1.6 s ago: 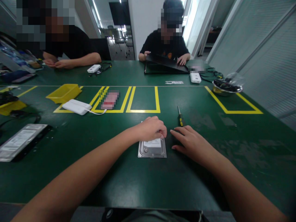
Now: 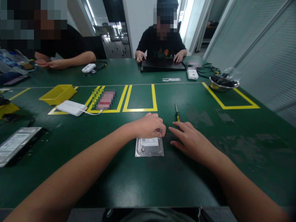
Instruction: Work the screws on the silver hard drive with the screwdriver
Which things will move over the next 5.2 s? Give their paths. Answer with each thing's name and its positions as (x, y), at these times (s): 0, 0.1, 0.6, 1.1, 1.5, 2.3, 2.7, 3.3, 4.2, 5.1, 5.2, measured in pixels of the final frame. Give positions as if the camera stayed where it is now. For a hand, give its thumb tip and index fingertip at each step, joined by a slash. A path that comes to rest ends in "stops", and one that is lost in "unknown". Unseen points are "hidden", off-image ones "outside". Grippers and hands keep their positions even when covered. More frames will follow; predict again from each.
black and yellow screwdriver: (178, 116) (178, 116) (178, 116) (178, 116) (178, 116) (178, 116) (180, 117) (185, 120) (179, 123) (174, 124) (172, 124)
left hand: (162, 134)/(162, 137) (162, 135)/(162, 137) (161, 135)/(162, 137) (161, 135)/(161, 137) (161, 135)/(161, 136) (161, 152)/(160, 141) (161, 154)/(159, 135) (164, 158)/(160, 138) stops
right hand: (174, 141)/(170, 129) (174, 141)/(170, 129) (174, 140)/(170, 129) (174, 140)/(170, 129) (174, 137)/(171, 127) (178, 125)/(175, 119) (178, 121)/(177, 115) (198, 113)/(194, 106) (189, 120)/(187, 115) (184, 126)/(183, 112) (181, 128)/(180, 115)

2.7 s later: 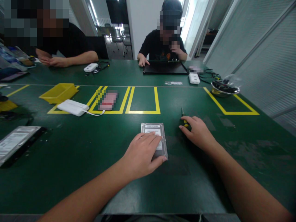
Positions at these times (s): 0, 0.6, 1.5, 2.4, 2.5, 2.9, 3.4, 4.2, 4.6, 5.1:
black and yellow screwdriver: (185, 121) (194, 126) (189, 129) (185, 130) (184, 130) (173, 128) stops
left hand: (166, 158)/(164, 138) (169, 163)/(165, 142) (168, 162)/(166, 142) (167, 162)/(166, 143) (167, 162)/(166, 143) (167, 162)/(164, 141) (166, 163)/(164, 139) (167, 161)/(164, 139) (166, 166)/(164, 140) (165, 166)/(164, 139)
right hand: (181, 125)/(181, 119) (205, 119)/(200, 112) (195, 126)/(194, 120) (191, 131)/(191, 117) (189, 133)/(188, 120) (177, 125)/(171, 121) (175, 127)/(173, 121) (181, 121)/(171, 122) (175, 123)/(172, 124) (177, 125)/(175, 127)

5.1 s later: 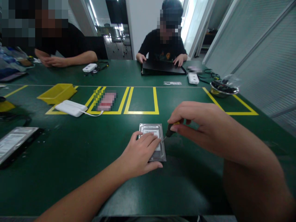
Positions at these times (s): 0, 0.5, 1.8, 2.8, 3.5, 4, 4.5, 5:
right hand: (174, 126)/(172, 128) (174, 123)/(170, 125) (177, 126)/(169, 125) (174, 124)/(172, 127) (177, 126)/(173, 129) (178, 129)/(171, 128) (180, 127)/(169, 127) (180, 126)/(170, 128)

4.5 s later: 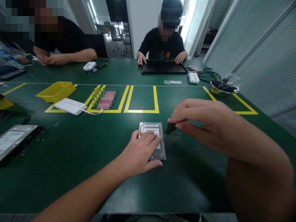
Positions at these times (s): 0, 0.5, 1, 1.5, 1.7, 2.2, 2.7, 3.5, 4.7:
right hand: (181, 124)/(170, 125) (181, 124)/(171, 126) (176, 123)/(172, 123) (176, 123)/(174, 121) (177, 124)/(172, 124) (175, 123)/(172, 125) (176, 122)/(173, 122) (171, 121)/(180, 120) (180, 117)/(169, 118)

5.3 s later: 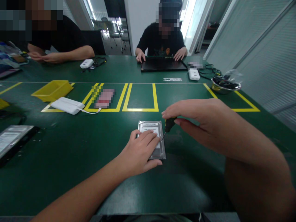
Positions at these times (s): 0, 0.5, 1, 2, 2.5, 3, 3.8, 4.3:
right hand: (180, 119)/(164, 121) (180, 120)/(166, 124) (182, 118)/(165, 122) (163, 118)/(176, 118) (177, 122)/(167, 126) (174, 123)/(167, 126) (183, 121)/(167, 124) (181, 121)/(164, 119)

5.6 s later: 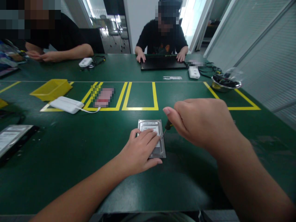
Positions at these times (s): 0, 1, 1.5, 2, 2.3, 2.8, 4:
black and yellow screwdriver: (168, 125) (171, 126) (172, 126) (170, 124) (171, 124) (171, 124) (220, 113)
right hand: (167, 111)/(182, 117) (175, 123)/(169, 126) (182, 125)/(164, 125) (173, 122)/(170, 119) (164, 122)/(174, 118) (162, 116)/(175, 117) (199, 114)/(222, 104)

